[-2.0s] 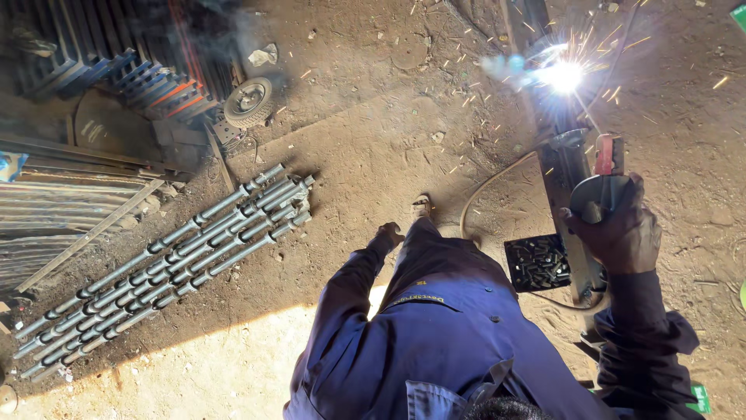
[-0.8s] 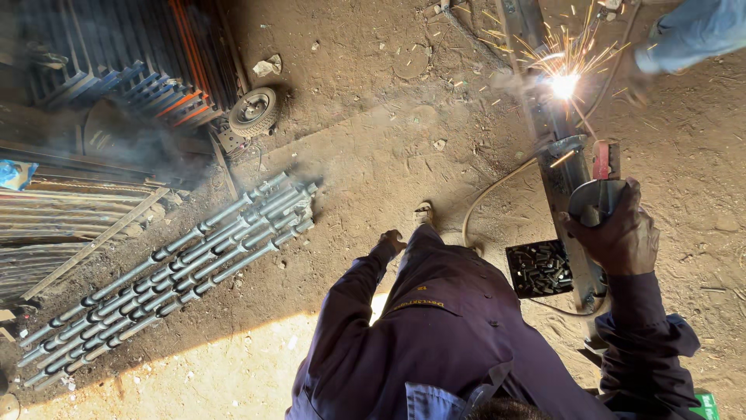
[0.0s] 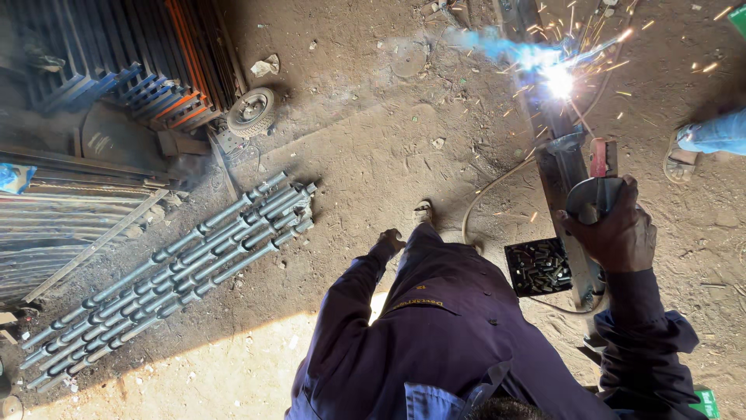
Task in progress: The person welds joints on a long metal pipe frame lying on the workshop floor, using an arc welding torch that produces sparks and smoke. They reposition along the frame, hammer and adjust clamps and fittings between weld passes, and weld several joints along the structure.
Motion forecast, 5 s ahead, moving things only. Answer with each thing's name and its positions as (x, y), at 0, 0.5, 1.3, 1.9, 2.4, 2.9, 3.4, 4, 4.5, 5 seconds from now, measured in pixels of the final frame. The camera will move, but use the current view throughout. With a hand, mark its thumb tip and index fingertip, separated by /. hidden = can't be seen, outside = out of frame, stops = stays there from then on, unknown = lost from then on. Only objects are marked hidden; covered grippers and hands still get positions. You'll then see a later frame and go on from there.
welding electrode holder with red jaws: (598, 183) (604, 189) (607, 217) (592, 217) (589, 218) (588, 214) (595, 211) (625, 263) (586, 277) (525, 258)
left hand: (415, 241)/(405, 231) (415, 244)/(404, 233) (412, 255)/(404, 244) (409, 256)/(401, 246) (409, 258)/(402, 249) (410, 256)/(402, 245) (408, 252)/(401, 241) (406, 243)/(401, 231) (464, 136)/(479, 105) (529, 124)/(571, 112)
right hand: (560, 218)/(625, 180) (564, 223)/(634, 183) (566, 246)/(650, 212) (554, 245)/(634, 210) (552, 246)/(631, 213) (551, 241)/(630, 208) (557, 236)/(634, 203) (581, 279)/(639, 257) (537, 279)/(608, 287) (477, 244)/(543, 275)

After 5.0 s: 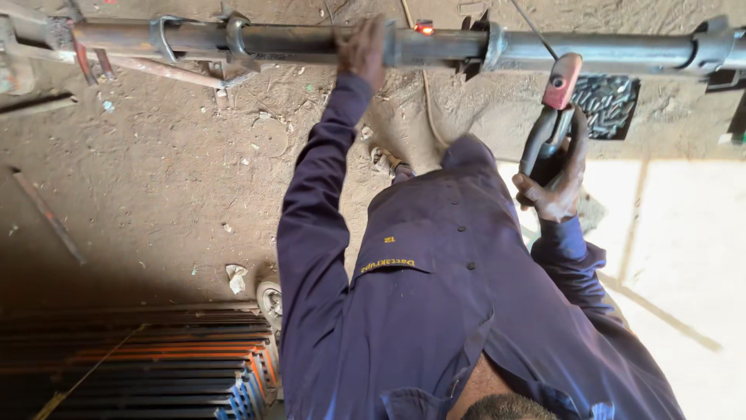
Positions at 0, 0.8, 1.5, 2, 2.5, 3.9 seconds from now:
welding electrode holder with red jaws: (551, 131) (425, 125) (342, 209) (312, 198) (298, 195) (298, 194)
long steel pipe with collars: (466, 45) (354, 64) (250, 65) (243, 73) (247, 68) (250, 70)
left hand: (375, 56)/(379, 7) (260, 69)/(250, 33) (266, 76)/(274, 33) (263, 71)/(261, 29) (262, 66)/(259, 22) (265, 72)/(264, 33)
right hand: (514, 177)/(579, 118) (411, 171)/(441, 103) (319, 238)/(361, 195) (284, 228)/(331, 194) (272, 224)/(319, 188) (271, 221)/(317, 186)

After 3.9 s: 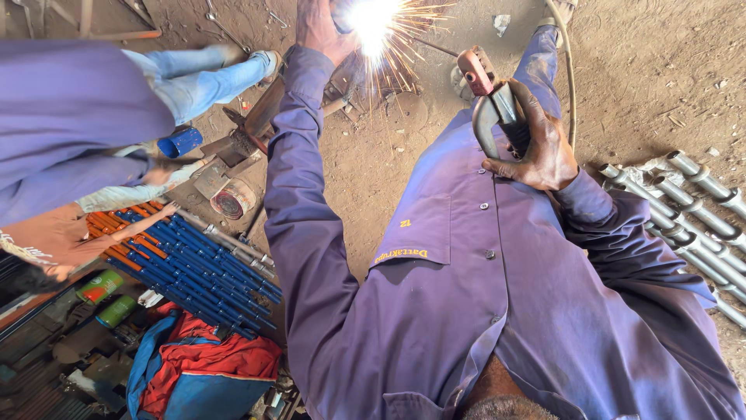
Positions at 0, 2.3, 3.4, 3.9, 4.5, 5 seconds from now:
welding electrode holder with red jaws: (497, 110) outside outside outside outside outside
long steel pipe with collars: (347, 16) hidden outside stops
welding cable: (569, 70) (569, 70) outside outside (584, 8) (584, 14)
right hand: (485, 166)/(515, 79) (522, 72)/outside outside outside outside outside

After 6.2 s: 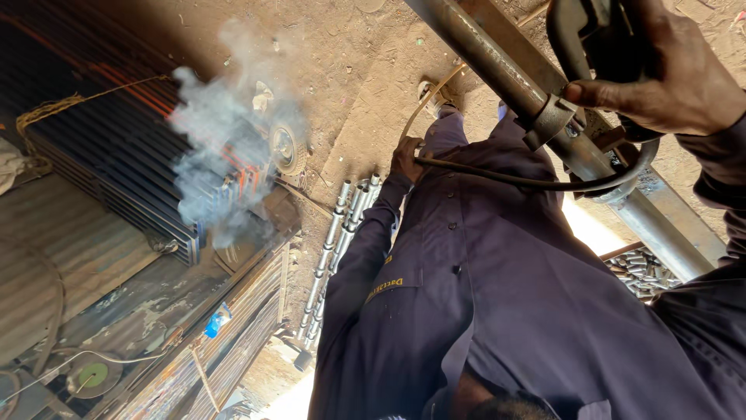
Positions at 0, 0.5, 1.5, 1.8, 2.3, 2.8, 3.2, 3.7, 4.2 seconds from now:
welding electrode holder with red jaws: (598, 41) (579, 46) (570, 40) (569, 38) (565, 40) (563, 39) (571, 40) (595, 49) (608, 151)
left hand: (433, 150)/(424, 138) (433, 154)/(424, 143) (434, 158)/(425, 145) (433, 159)/(424, 146) (431, 158)/(425, 143) (433, 158)/(425, 146) (433, 158)/(424, 145) (437, 152)/(427, 140) (445, 137)/(448, 122)
right hand: (571, 99)/outside (556, 105)/outside (548, 98)/(560, 2) (546, 96)/(561, 20) (545, 96)/(556, 10) (543, 92)/(552, 21) (543, 86)/outside (561, 90)/outside (573, 163)/(650, 85)

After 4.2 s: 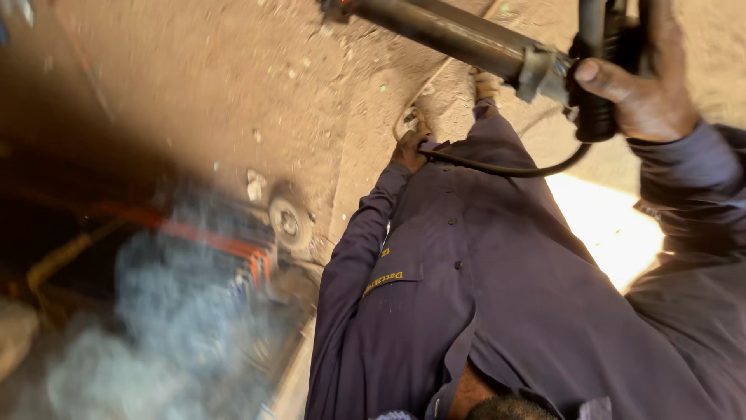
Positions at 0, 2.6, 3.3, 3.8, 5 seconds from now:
welding electrode holder with red jaws: (601, 52) (638, 308) (608, 216) (447, 168) (401, 159)
long steel pipe with collars: (536, 70) (536, 70) (536, 70) (470, 28) (453, 30)
welding cable: (495, 170) (437, 76) stops
right hand: (570, 75)/outside (602, 313)/(637, 312) (552, 239)/(633, 216) (398, 185)/(478, 163) (361, 178)/(428, 156)

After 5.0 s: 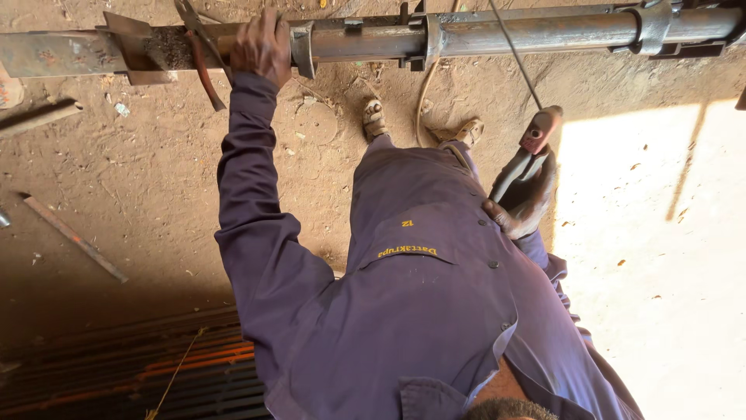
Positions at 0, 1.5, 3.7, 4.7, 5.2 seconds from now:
welding electrode holder with red jaws: (523, 166) (526, 157) (515, 141) (470, 87) (469, 92)
long steel pipe with collars: (490, 33) (579, 36) stops
left hand: (281, 17)/(277, 6) (338, 26)/(346, 20) (323, 23)/(305, 17) (425, 209)/(412, 210) (392, 202)/(378, 205)
right hand: (486, 204)/(551, 149) (490, 197)/(550, 139) (492, 182)/(538, 115) (483, 140)/(486, 44) (481, 140)/(487, 52)

